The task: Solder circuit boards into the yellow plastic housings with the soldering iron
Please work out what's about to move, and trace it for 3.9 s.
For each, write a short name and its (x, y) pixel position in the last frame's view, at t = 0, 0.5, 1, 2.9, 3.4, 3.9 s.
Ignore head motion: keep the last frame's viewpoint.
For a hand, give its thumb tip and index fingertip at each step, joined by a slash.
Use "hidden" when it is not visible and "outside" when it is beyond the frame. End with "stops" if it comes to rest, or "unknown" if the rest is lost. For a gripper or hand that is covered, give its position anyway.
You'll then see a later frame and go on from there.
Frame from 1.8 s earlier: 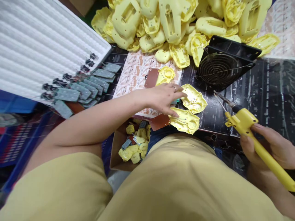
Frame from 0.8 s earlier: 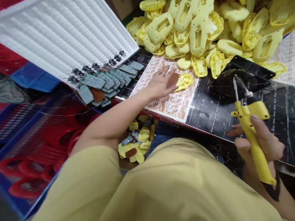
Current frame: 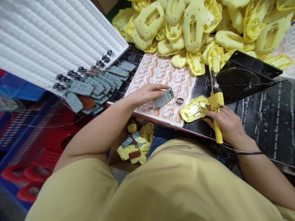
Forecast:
yellow soldering iron: (217, 107) (218, 111) (218, 113) hidden (226, 142) (227, 142)
yellow plastic housing: (195, 109) (196, 109) (193, 116) (196, 113) stops
green and brown circuit board: (163, 98) (162, 102) hidden (163, 106) stops
left hand: (165, 92)/(170, 88) (174, 88)/(174, 88) (188, 106)/(190, 108) (188, 111)/(189, 111) (190, 110)/(189, 112) (191, 110)/(189, 112)
right hand: (205, 118)/(204, 115) (206, 121)/(205, 119) (201, 127)/(205, 120) unknown

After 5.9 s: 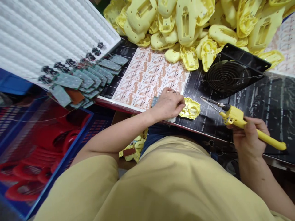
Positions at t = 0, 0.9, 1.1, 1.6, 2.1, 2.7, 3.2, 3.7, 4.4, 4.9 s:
yellow soldering iron: (240, 120) (222, 126) (221, 126) (236, 122) (230, 121) (272, 134) (255, 122) (241, 113) (194, 108) (223, 111)
yellow plastic housing: (189, 109) (189, 108) (189, 108) (189, 108) (177, 109) hidden hidden hidden hidden hidden
yellow plastic housing: (189, 57) (189, 57) (189, 57) (189, 57) (189, 57) (179, 74) (172, 85) (178, 106) (177, 113) (185, 113)
yellow plastic housing: hidden hidden hidden hidden hidden hidden (181, 66) (182, 65) (163, 92) (158, 95)
yellow plastic housing: (209, 55) (209, 55) (209, 55) (209, 55) (209, 55) (210, 54) (202, 58) (202, 58) (202, 58) (186, 69)
left hand: (183, 105)/(182, 106) (183, 105)/(183, 106) (183, 105)/(182, 106) (183, 105)/(182, 106) (170, 119)/(173, 102) (204, 60)/(207, 49) (164, 88)/(173, 77) (177, 73)/(188, 66) (158, 97)/(172, 88) (173, 66)/(185, 62)
right hand: (241, 120)/(242, 118) (217, 130)/(222, 131) (216, 132)/(220, 133) (228, 126)/(244, 114) (225, 123)/(232, 115) (266, 144)/(294, 132) unknown

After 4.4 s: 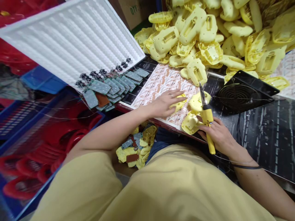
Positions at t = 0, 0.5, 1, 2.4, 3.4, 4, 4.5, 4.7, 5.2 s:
yellow soldering iron: (207, 120) (235, 126) (218, 121) (216, 109) (220, 119) (226, 124) (236, 139) (240, 145) (233, 138)
yellow plastic housing: (191, 123) (198, 123) (197, 124) (195, 125) (197, 125) (198, 123) stops
yellow plastic housing: (179, 103) (174, 105) (162, 91) (184, 91) stops
yellow plastic housing: (199, 101) (201, 85) (192, 104) stops
left hand: (173, 107)/(186, 100) (191, 82)/(201, 80) (165, 87)/(168, 77) (174, 103)/(177, 104) (181, 97)/(182, 100) (191, 119)/(190, 120) stops
right hand: (200, 129)/(195, 129) (209, 136)/(216, 132) (204, 133)/(205, 128) (195, 125)/(197, 115) (201, 134)/(202, 126) (206, 133)/(207, 128) unknown

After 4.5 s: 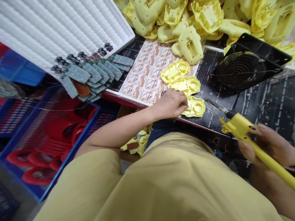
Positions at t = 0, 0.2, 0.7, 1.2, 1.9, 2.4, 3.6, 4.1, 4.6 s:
yellow soldering iron: (232, 121) (236, 127) (229, 121) (230, 122) (242, 121) (236, 128) (234, 127) (229, 111) (222, 92)
yellow plastic housing: (194, 107) (192, 106) (193, 107) (193, 107) (193, 107) (193, 107) (193, 107) (187, 109) (187, 109)
left hand: (184, 106)/(184, 108) (184, 103)/(184, 105) (185, 103)/(184, 106) (184, 104)/(184, 106) (184, 104)/(183, 106) (185, 105)/(185, 106) (185, 107)/(183, 110) (162, 82)/(166, 84) (111, 22)/(114, 14)

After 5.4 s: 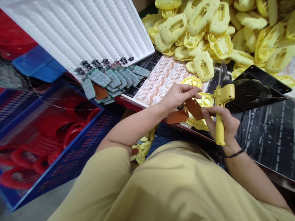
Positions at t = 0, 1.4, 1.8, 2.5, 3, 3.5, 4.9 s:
yellow soldering iron: (222, 101) (234, 127) (248, 129) (240, 132) (232, 130) (244, 130) (255, 134)
yellow plastic housing: (205, 101) (206, 107) (206, 107) (206, 107) (207, 106) (205, 106) hidden
left hand: (202, 87)/(201, 93) (197, 101)/(199, 104) (198, 101)/(199, 103) (199, 104)/(199, 105) (197, 105)/(198, 106) (197, 104)/(198, 106) (175, 127)/(180, 110)
right hand: (204, 111)/(207, 111) (229, 132)/(236, 133) (238, 133)/(241, 135) (236, 134)/(243, 128) (227, 135)/(233, 136) (239, 135)/(246, 139) (245, 139)/(272, 132)

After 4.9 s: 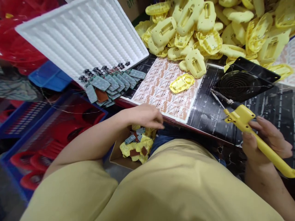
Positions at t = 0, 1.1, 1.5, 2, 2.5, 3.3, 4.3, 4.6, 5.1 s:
yellow soldering iron: (245, 123) (219, 110) (213, 110) (216, 108) (220, 106) (217, 101) (234, 137) (226, 135) (226, 136)
yellow plastic housing: (182, 83) (197, 110) (195, 113) (192, 112) (191, 111) (185, 112) (196, 112) stops
yellow plastic housing: (195, 63) (185, 83) (193, 93) (189, 94) stops
green and brown circuit board: (137, 74) (137, 74) (137, 74) (139, 75) (153, 51) (189, 109) (173, 118) (169, 120) (170, 119)
left hand: (169, 123)/(174, 106) (182, 94)/(185, 72) (190, 105)/(193, 96) (136, 76)/(136, 71) (153, 54)/(151, 42) (194, 90)/(196, 94) (188, 112)/(189, 113) stops
right hand: (237, 129)/(260, 119) (207, 120)/(206, 115) (202, 121)/(200, 118) (204, 118)/(201, 113) (203, 117)/(203, 112) (199, 113)/(203, 113) (230, 140)/(234, 135) (222, 140)/(225, 140) (226, 142)/(225, 143)

